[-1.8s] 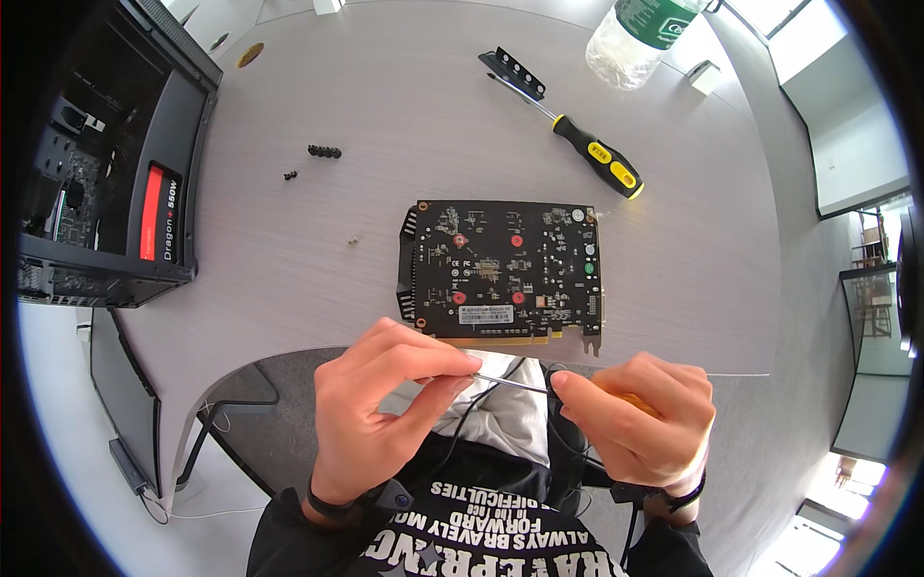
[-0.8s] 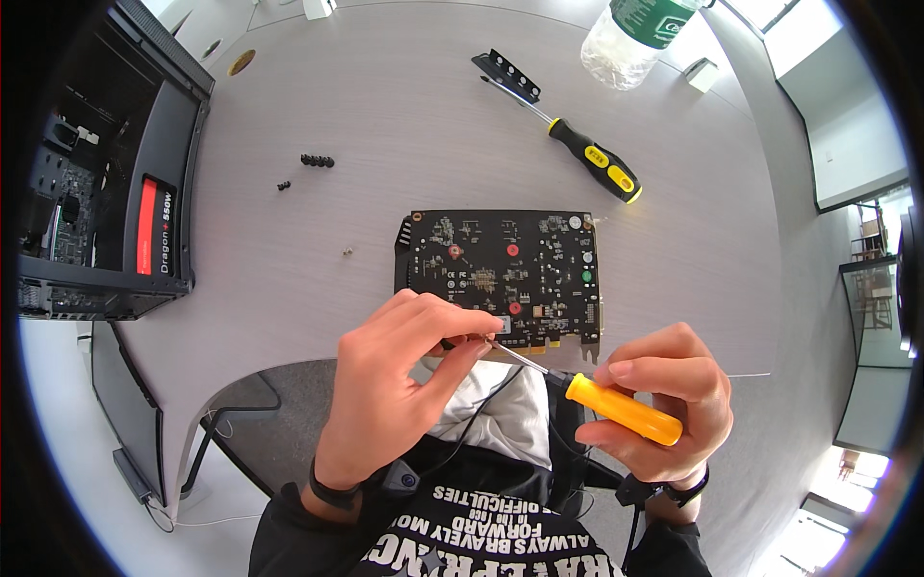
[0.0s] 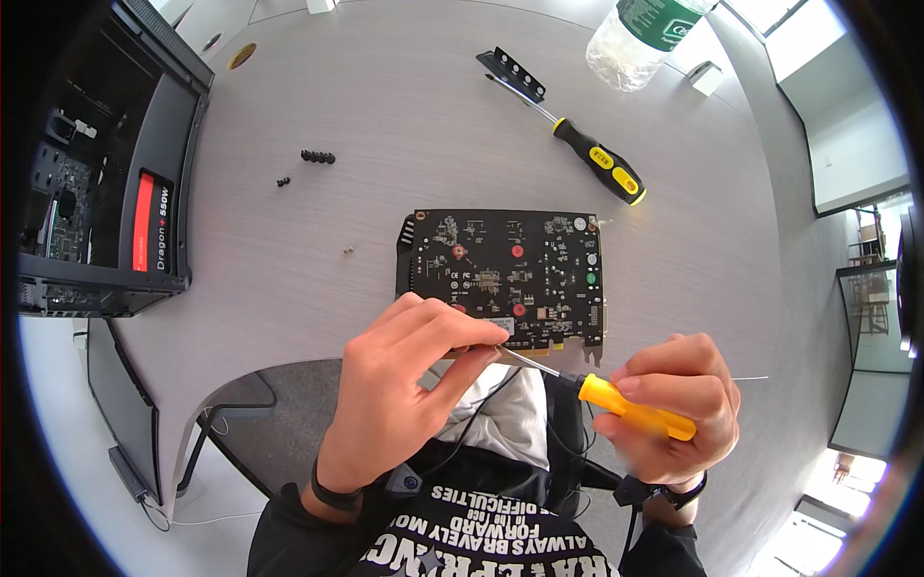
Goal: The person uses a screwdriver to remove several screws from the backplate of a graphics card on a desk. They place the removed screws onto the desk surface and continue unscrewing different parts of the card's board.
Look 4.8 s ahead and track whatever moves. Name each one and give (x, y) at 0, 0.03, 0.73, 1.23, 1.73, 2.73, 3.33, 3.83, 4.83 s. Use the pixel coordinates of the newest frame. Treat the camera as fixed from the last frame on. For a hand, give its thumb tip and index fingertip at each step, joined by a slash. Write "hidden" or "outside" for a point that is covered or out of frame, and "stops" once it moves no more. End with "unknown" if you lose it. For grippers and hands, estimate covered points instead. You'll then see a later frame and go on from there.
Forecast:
yellow-handled screwdriver: (593, 389) (593, 390) (596, 389) (653, 315) (616, 265) (604, 267) (573, 245) (560, 238) (563, 242)
small silver screw: (498, 346) (498, 346) (500, 346) (553, 272) (523, 246) (516, 250) (504, 245) stops
left hand: (484, 349)/(495, 335) (484, 349)/(495, 335) (484, 350)/(497, 329) (451, 307)/(457, 290) (440, 300)/(450, 288) (446, 303)/(455, 292) (451, 302)/(461, 290) (489, 335)/(467, 257) (504, 345)/(495, 290)
right hand: (574, 414)/(618, 386) (575, 415)/(618, 386) (575, 420)/(620, 391) (641, 337)/(688, 320) (620, 277)/(648, 262) (606, 276)/(635, 261) (590, 259)/(593, 231) (581, 257)/(582, 231) (573, 273)/(605, 244)

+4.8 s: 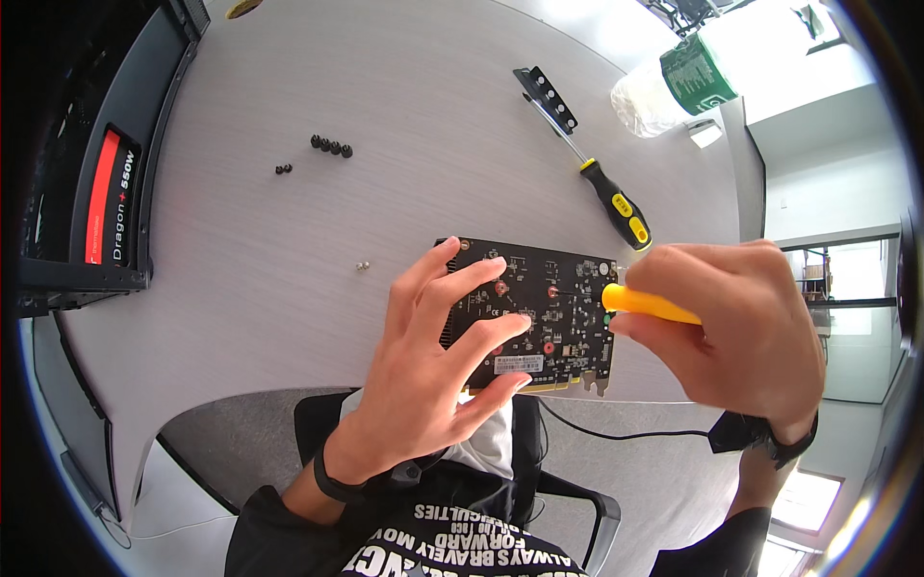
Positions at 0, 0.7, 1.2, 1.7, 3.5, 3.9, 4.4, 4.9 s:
yellow-handled screwdriver: (615, 297) (611, 303) (606, 291) (607, 297) (617, 301) (616, 292) (608, 303) (663, 300)
left hand: (520, 375)/(520, 324) (528, 391)/(526, 316) (517, 385)/(567, 256) (498, 365)/(565, 244) (493, 355)/(548, 249) (493, 359)/(550, 249) (501, 370)/(552, 253) (520, 379)/(547, 252)
right hand: (618, 325)/(655, 306) (606, 332)/(640, 302) (593, 305)/(635, 283) (600, 307)/(630, 283) (614, 330)/(654, 309) (621, 316)/(661, 297) (629, 329)/(644, 307) (670, 329)/(672, 309)

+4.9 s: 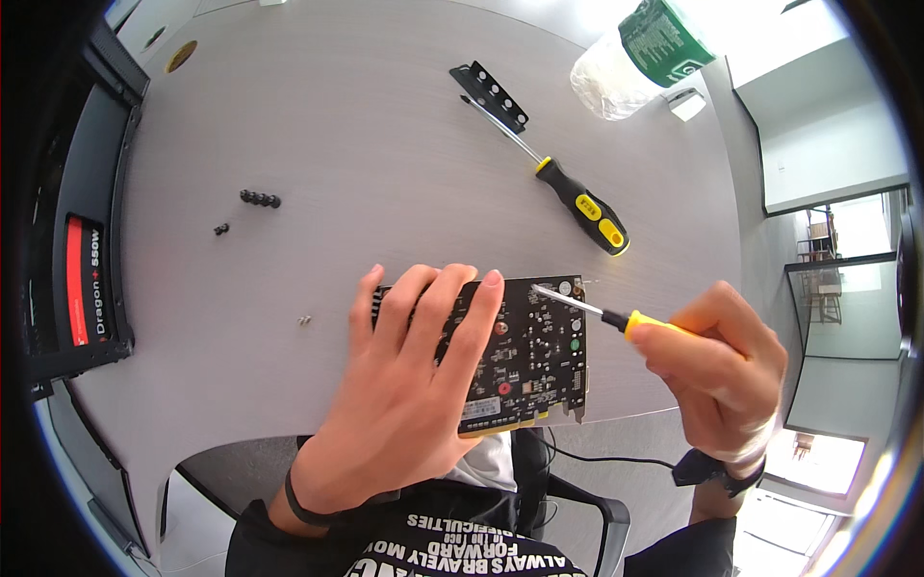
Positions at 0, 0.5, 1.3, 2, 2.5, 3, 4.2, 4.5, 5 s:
yellow-handled screwdriver: (635, 326) (512, 296) (623, 279) (609, 276) (599, 276) (596, 277) (528, 302) (516, 302) (512, 310)
black graphics card: (487, 355) (480, 357) (487, 352) (491, 351) (493, 352) (491, 355) (473, 357) stops
small silver screw: (501, 329) (501, 329) (501, 329) hidden hidden hidden (520, 339) (506, 337) (505, 335)
left hand: (489, 409)/(495, 281) (506, 402)/(500, 281) (496, 382)/(527, 339) (505, 385)/(530, 318) (515, 395)/(507, 308) (522, 404)/(501, 317) (486, 468)/(410, 326) (479, 448)/(396, 324) (480, 438)/(396, 311)
right hand: (646, 356)/(643, 340) (529, 356)/(514, 322) (565, 337)/(587, 315) (561, 328)/(581, 309) (559, 327)/(576, 308) (557, 327)/(573, 304) (525, 354)/(531, 338) (530, 355)/(521, 328) (528, 362)/(518, 329)

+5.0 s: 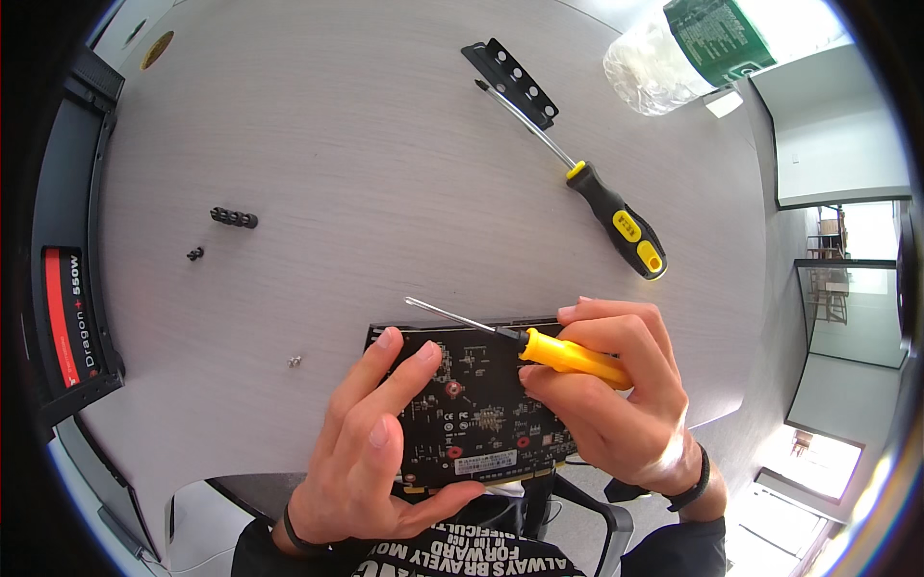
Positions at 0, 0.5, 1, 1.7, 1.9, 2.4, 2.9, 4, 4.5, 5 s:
yellow-handled screwdriver: (531, 343) (535, 341) (627, 296) (649, 422) (642, 416) (627, 413) (611, 444) (609, 442) (613, 384) (614, 417)
black graphics card: (478, 404) (479, 406) (491, 405) (499, 403) (500, 401) (500, 402) (498, 407) (509, 430) (545, 501) (545, 501)
left hand: (490, 481)/(392, 386) (490, 482)/(402, 390) (488, 479)/(404, 385) (473, 464)/(485, 405) (474, 464)/(488, 402) (471, 462)/(486, 404) (466, 457)/(487, 406) (480, 424)/(508, 378) (575, 411)/(600, 369) (612, 405)/(593, 380)
right hand: (546, 399)/(538, 370) (536, 393)/(537, 378) (594, 376)/(600, 345) (651, 473)/(666, 405) (651, 474)/(664, 384) (601, 461)/(644, 402) (563, 482)/(632, 434) (580, 446)/(647, 444) (565, 406)/(643, 396) (620, 456)/(673, 454)

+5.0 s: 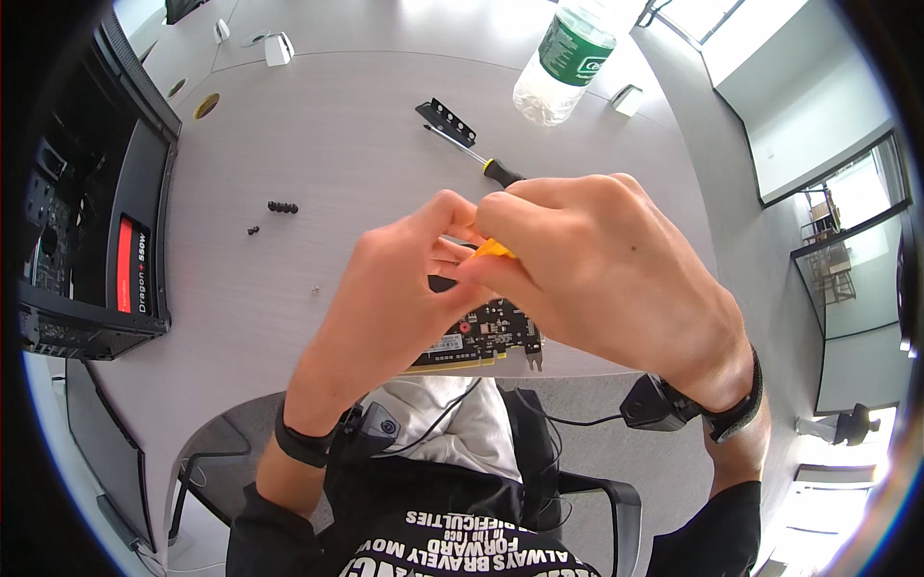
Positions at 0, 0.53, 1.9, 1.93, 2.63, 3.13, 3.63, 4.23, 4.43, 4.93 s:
yellow-handled screwdriver: (489, 250) (476, 256) (491, 256) (484, 254) (484, 242) (490, 257) (492, 264) (480, 256) (461, 268) (472, 260)
black graphics card: (462, 320) (462, 320) (462, 320) (462, 320) (462, 320) (462, 320) (462, 320) (462, 320) (462, 320) (438, 300)
left hand: (501, 261)/(485, 248) (469, 277)/(470, 260) (479, 276)/(474, 246) (476, 274)/(472, 245) (476, 257)/(481, 228) (473, 270)/(477, 249) (485, 281)/(483, 258) (460, 294)/(465, 252) (445, 330)/(429, 249) (456, 354)/(422, 249)
right hand: (489, 258)/(521, 249) (494, 267)/(526, 243) (507, 280)/(540, 256) (500, 278)/(536, 253) (501, 254)/(517, 217) (473, 302)/(524, 250) (482, 281)/(529, 252) (521, 250)/(524, 232) (493, 254)/(497, 239) (512, 276)/(512, 249)

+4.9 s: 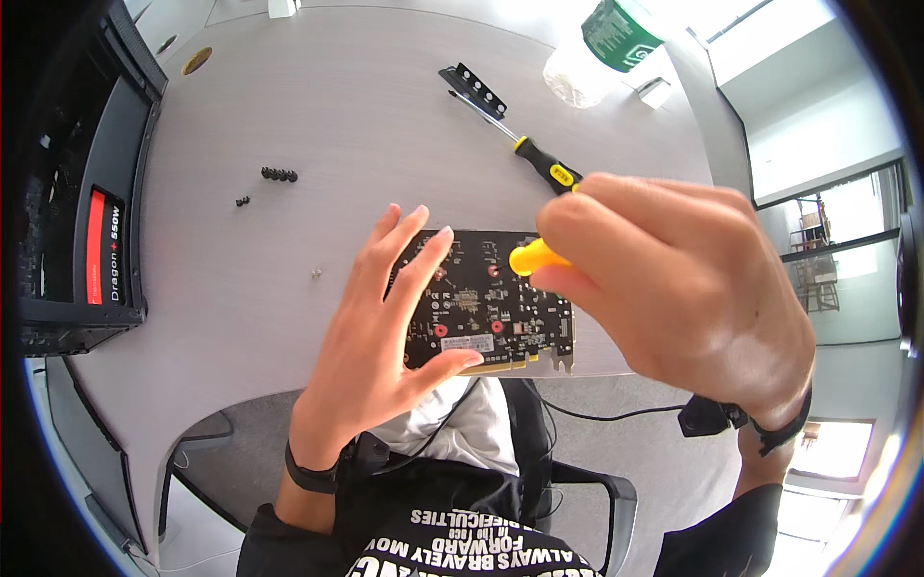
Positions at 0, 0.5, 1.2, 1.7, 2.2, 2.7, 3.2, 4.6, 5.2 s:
yellow-handled screwdriver: (525, 260) (526, 272) (549, 272) (565, 272) (529, 277) (526, 282) (527, 281) hidden hidden
black graphics card: (478, 301) (455, 287) (463, 285) (453, 295) (456, 290) (457, 290) (463, 288) (453, 301) (461, 289)
left hand: (479, 354)/(449, 235) (483, 357)/(459, 239) (496, 373)/(458, 243) (484, 365)/(458, 243) (484, 369)/(463, 245) (489, 372)/(464, 254) (479, 373)/(470, 247) (478, 357)/(456, 241) (479, 364)/(466, 250)
right hand: (567, 280)/(579, 253) (584, 305)/(568, 272) (584, 294)/(605, 289) (605, 284)/(572, 252) (608, 275)/(576, 243) (612, 283)/(591, 259) (613, 288)/(614, 284) (563, 318)/(569, 305) (577, 302)/(565, 277)

